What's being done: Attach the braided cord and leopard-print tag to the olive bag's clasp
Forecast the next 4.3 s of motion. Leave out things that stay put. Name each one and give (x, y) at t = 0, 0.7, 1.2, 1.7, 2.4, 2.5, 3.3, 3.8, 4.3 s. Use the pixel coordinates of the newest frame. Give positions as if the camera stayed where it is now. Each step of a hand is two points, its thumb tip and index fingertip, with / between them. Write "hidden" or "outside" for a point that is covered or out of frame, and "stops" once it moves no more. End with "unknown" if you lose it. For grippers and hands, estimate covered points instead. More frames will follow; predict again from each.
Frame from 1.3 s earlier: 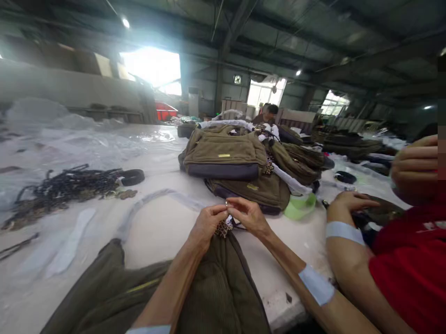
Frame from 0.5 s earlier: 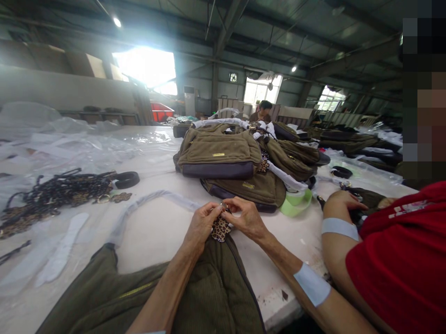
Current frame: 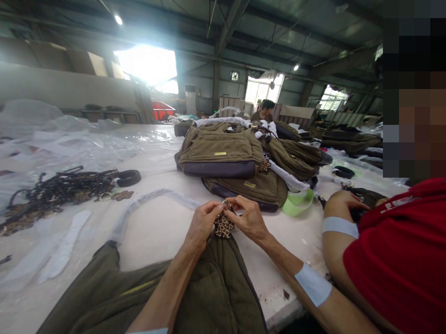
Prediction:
braided cord and leopard-print tag on a ring: (224, 225) (225, 226) (227, 226) (228, 228) (228, 229) (227, 229) (229, 227) (234, 225) (231, 224)
left hand: (226, 206)/(228, 207) (226, 205)/(229, 208) (225, 205)/(226, 209) (225, 205)/(225, 207) (224, 207)/(224, 209) (224, 207)/(224, 209) (220, 205)/(221, 210) (231, 217)/(227, 210) (232, 214)/(227, 214)
right hand: (226, 211)/(225, 203) (226, 210)/(223, 200) (226, 213)/(221, 203) (224, 213)/(221, 203) (224, 214)/(220, 203) (225, 213)/(220, 202) (226, 214)/(217, 207) (229, 206)/(227, 207) (228, 195)/(231, 203)

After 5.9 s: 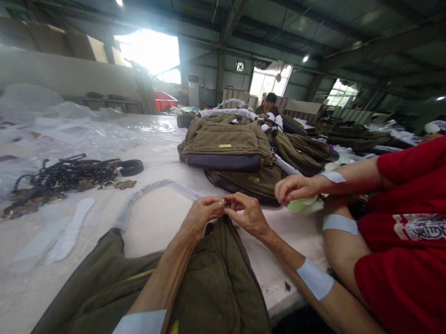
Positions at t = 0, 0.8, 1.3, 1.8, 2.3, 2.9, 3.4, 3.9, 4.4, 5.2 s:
braided cord and leopard-print tag on a ring: (227, 205) (225, 207) (231, 208) (240, 223) (237, 221) (234, 216) (237, 222) (236, 226) (234, 223) (230, 226)
left hand: (228, 202)/(227, 204) (225, 199)/(226, 201) (231, 207)/(229, 203) (240, 210)/(237, 207) (235, 206)/(234, 205) (232, 202)/(232, 199) (237, 205)/(238, 205) (238, 209)/(237, 209) (234, 209)/(235, 206) (229, 202)/(232, 207)

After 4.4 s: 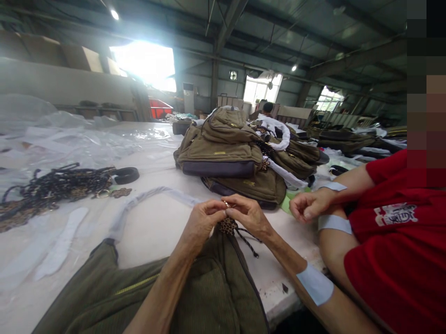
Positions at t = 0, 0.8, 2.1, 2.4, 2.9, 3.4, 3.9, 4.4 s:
braided cord and leopard-print tag on a ring: (230, 225) (226, 230) (224, 220) (226, 218) (228, 213) (230, 212) (228, 215) (226, 215)
left hand: (230, 212)/(231, 209) (225, 206)/(228, 210) (224, 205)/(226, 203) (225, 205)/(224, 205) (225, 206)/(223, 202) (227, 208)/(225, 209) (224, 206)/(220, 208) (225, 210)/(219, 207)
right hand: (227, 211)/(221, 201) (225, 216)/(220, 204) (228, 214)/(222, 199) (228, 214)/(221, 202) (228, 211)/(225, 199) (234, 202)/(227, 196) (233, 206)/(225, 204) (230, 209)/(222, 208)

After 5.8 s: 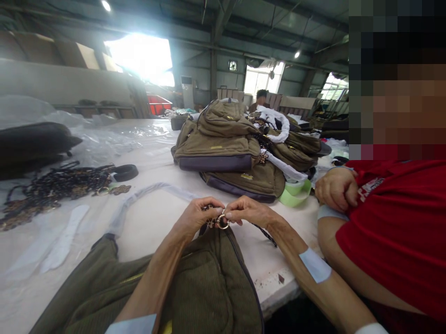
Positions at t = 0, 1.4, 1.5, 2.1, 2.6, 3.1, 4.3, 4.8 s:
braided cord and leopard-print tag on a ring: (222, 221) (225, 207) (225, 205) (230, 211) (223, 209) (224, 208) (227, 212) (225, 214)
left hand: (225, 209)/(225, 210) (218, 197)/(219, 199) (217, 195)/(217, 198) (220, 198)/(217, 202) (216, 196)/(214, 199) (219, 196)/(218, 198) (222, 199)/(223, 198) (220, 200)/(221, 200)
right hand: (227, 217)/(225, 224) (228, 195)/(227, 201) (228, 194)/(226, 199) (226, 203)/(225, 200) (223, 209)/(221, 203) (225, 201)/(222, 200) (227, 201)/(224, 203) (225, 201)/(218, 199)

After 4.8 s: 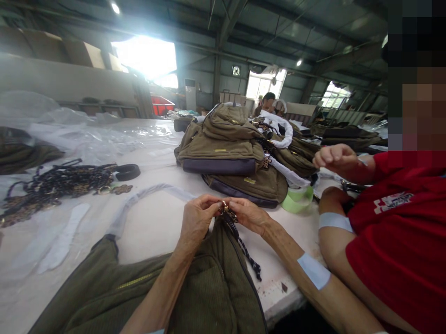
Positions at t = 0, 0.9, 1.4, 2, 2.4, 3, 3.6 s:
braided cord and leopard-print tag on a ring: (229, 218) (229, 219) (232, 222) (238, 222) (239, 221) (239, 217) (228, 213)
left hand: (224, 204)/(224, 203) (221, 205)/(224, 202) (222, 204)/(225, 202) (218, 214)/(215, 210) (222, 215)/(218, 210) (217, 197)/(211, 187) (216, 195)/(210, 187)
right hand: (229, 206)/(221, 203) (222, 211)/(220, 210) (226, 209)/(224, 212) (229, 208)/(229, 206) (229, 207)/(229, 205) (228, 202)/(229, 202) (219, 202)/(221, 205)

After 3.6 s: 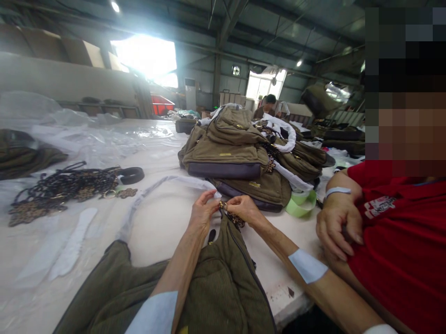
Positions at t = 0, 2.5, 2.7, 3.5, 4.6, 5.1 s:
braided cord and leopard-print tag on a ring: (233, 217) (221, 218) (220, 217) (221, 223) (236, 226) (238, 214)
left hand: (222, 200)/(216, 192) (223, 200)/(216, 194) (222, 198)/(215, 193) (222, 219)/(218, 216) (224, 205)/(218, 203) (225, 204)/(217, 199)

